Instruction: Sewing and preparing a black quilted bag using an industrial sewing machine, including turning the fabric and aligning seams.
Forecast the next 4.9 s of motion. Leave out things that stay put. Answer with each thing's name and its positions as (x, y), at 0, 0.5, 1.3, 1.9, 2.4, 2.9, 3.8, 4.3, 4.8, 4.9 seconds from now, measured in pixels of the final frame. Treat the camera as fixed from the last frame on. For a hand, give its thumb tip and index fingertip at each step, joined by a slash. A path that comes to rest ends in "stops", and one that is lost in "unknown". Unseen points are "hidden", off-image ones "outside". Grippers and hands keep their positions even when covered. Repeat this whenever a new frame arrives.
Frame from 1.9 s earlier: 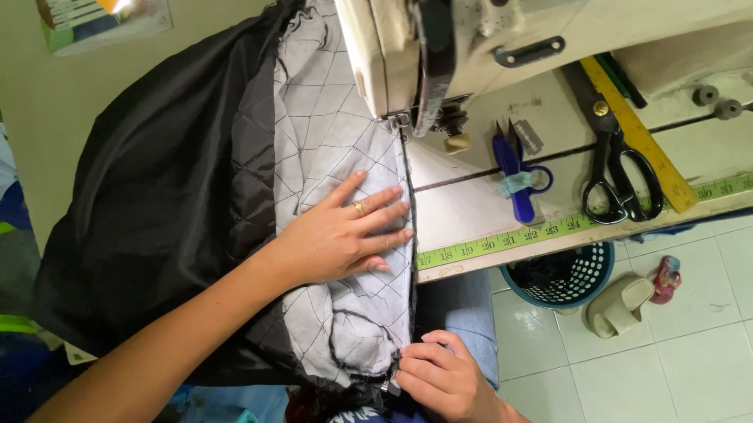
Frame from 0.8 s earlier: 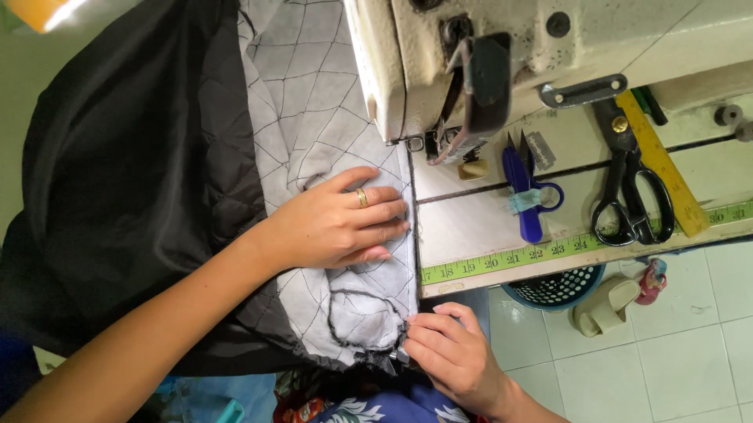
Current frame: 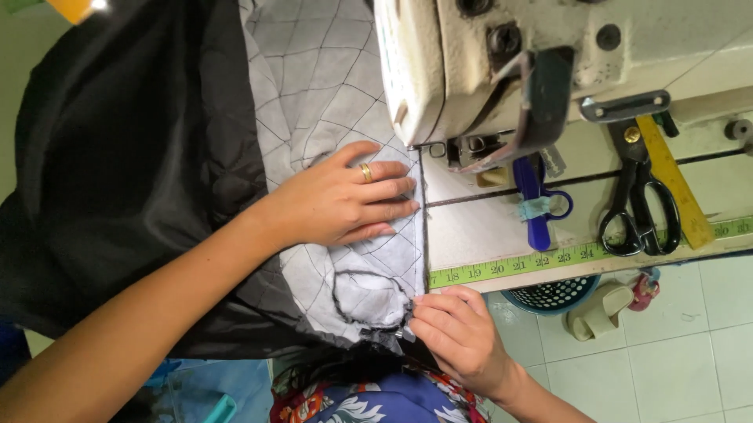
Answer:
black quilted bag with grey lining: (218, 182) (214, 166) (217, 141) (205, 147) (192, 133) (181, 118) (172, 109) (163, 99) (161, 93) (162, 89)
left hand: (394, 228)/(415, 206) (389, 198)/(411, 176) (410, 274)/(413, 252) (400, 244)/(406, 236) (399, 204)/(400, 194) (397, 184)/(396, 178) (392, 156)/(386, 154) (390, 138)/(381, 141) (377, 108)/(381, 124) (381, 106)/(382, 120)
right hand: (420, 333)/(412, 324) (419, 299)/(409, 294) (418, 273)/(418, 265) (416, 266)/(412, 251) (417, 218)/(409, 206) (427, 191)/(412, 177) (440, 179)/(410, 152) (494, 187)/(473, 167) outside outside

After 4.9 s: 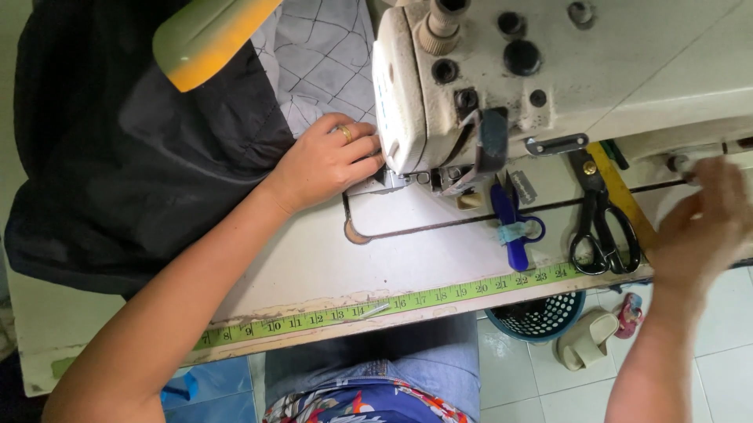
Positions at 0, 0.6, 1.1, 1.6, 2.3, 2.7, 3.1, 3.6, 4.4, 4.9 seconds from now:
black quilted bag with grey lining: (191, 132) (174, 116) (163, 98) (154, 133) (168, 171) (160, 164) (155, 161) (145, 163) stops
blue thread snips: (511, 226) (511, 226) (511, 226) (511, 226) (425, 273) (398, 268) (413, 248) (376, 262) (353, 272) (491, 217)
left hand: (375, 147)/(375, 158) (373, 157)/(375, 167) (377, 168)/(374, 166) (331, 261)/(333, 247) (376, 230)/(369, 231) (370, 225)/(363, 226) (350, 234)/(348, 224) (338, 238)/(329, 236) (334, 237)/(321, 241) (359, 199)/(357, 199)
right hand: (713, 201)/(688, 162) (738, 187)/(744, 146) unknown

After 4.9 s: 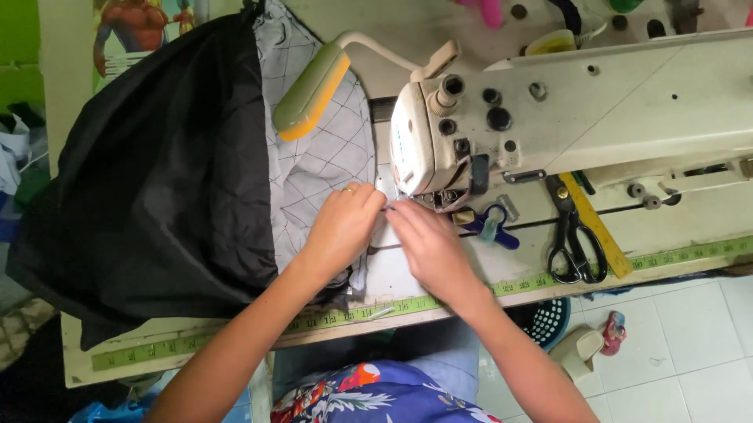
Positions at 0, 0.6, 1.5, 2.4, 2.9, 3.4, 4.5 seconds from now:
black quilted bag with grey lining: (206, 182) (207, 183) (223, 188) (206, 205) (149, 247) (75, 340) (107, 279)
left hand: (374, 211)/(373, 211) (384, 207)/(410, 192) (398, 196)/(392, 200) (374, 254)/(374, 239) (298, 315)/(306, 300) outside (94, 203)/(112, 205)
right hand: (400, 234)/(389, 219) (391, 273)/(392, 243) (393, 276)/(389, 251) (449, 199)/(424, 185) (369, 247)/(350, 223) (313, 332)/(312, 320) (354, 299)/(349, 290)

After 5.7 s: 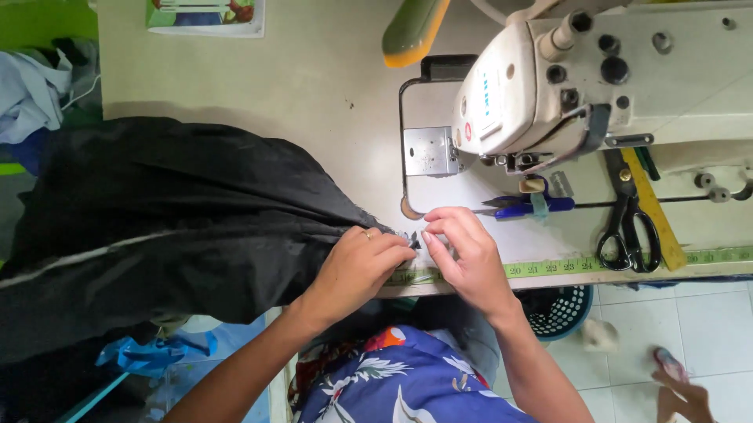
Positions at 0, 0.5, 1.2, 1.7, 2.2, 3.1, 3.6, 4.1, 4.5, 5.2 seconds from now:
black quilted bag with grey lining: (177, 229) (185, 232) (189, 227) (182, 228) (182, 226) (224, 230) (247, 237) (249, 238) (204, 274) (153, 224)
blue thread snips: (531, 207) (515, 212) (438, 260) (478, 212) (503, 229) stops
left hand: (403, 259)/(411, 255) (402, 256)/(419, 239) (404, 254)/(422, 232) (402, 258)/(418, 231) (375, 250)/(408, 249) outside (116, 280)/(120, 282) (69, 270)/(78, 273) (168, 292)/(162, 286) outside
right hand: (425, 234)/(426, 236) (497, 219)/(517, 198) (418, 267)/(428, 251) (452, 230)/(469, 199) (550, 303)/(548, 291) (312, 239)/(311, 242) (365, 225)/(360, 232) (360, 229)/(355, 231) (240, 284)/(228, 224) (361, 322)/(336, 300)

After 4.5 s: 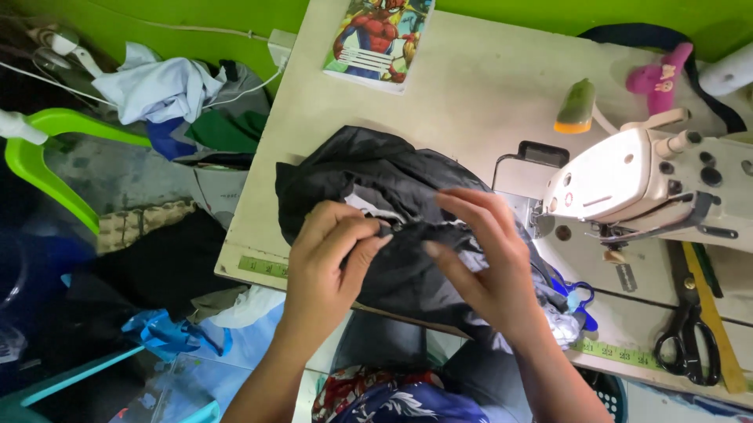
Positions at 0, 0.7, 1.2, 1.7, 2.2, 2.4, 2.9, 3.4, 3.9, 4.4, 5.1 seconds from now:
black quilted bag with grey lining: (412, 229) (367, 192) (380, 186) (379, 200) (374, 206) (367, 210) (369, 203) (386, 196) (382, 198) (367, 209) (384, 281)
left hand: (384, 234)/(379, 230) (166, 158)/(183, 154) (243, 250)/(232, 221) (250, 240)/(225, 220) (245, 247)/(241, 237) (246, 240)/(247, 240) (239, 227)/(239, 231) (254, 229)/(244, 217) (266, 243)/(245, 225) (338, 261)/(329, 222) (357, 305)/(359, 283)
right hand: (428, 246)/(437, 202) (482, 313)/(464, 291) (459, 253)/(451, 224) (417, 325)/(413, 297) (440, 223)/(439, 221) (442, 216)/(444, 201) (411, 293)/(406, 279) (509, 259)/(511, 243) (489, 152)/(488, 142) (341, 320)/(346, 316) (400, 256)/(390, 222)

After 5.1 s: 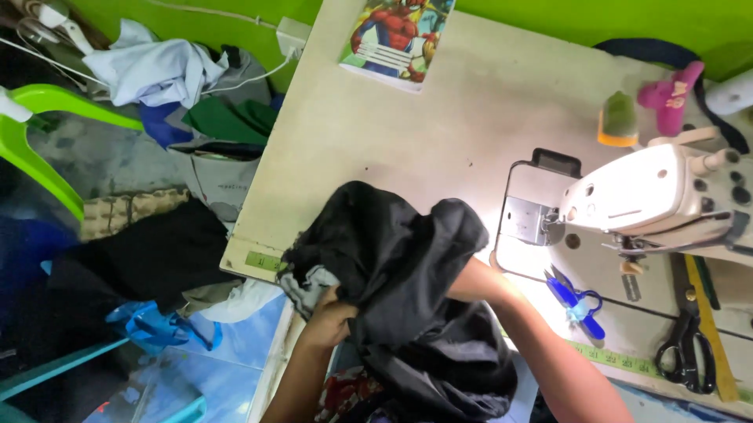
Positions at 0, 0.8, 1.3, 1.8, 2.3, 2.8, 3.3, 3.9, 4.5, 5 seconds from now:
black quilted bag with grey lining: (394, 288) (449, 278) (382, 184) (419, 130) (385, 293) (368, 284) (370, 283) (400, 286) (401, 278) (324, 247)
left hand: (364, 311)/(366, 289) (334, 220)/(337, 216) (412, 187)/(378, 135) (325, 248)/(324, 242) (287, 150)/(276, 168) (252, 138)/(209, 108) (256, 178)/(247, 142) (328, 215)/(325, 195) (373, 295)/(376, 263) (267, 156)/(251, 116)
right hand: (413, 264)/(405, 228) (462, 201)/(487, 151) unknown

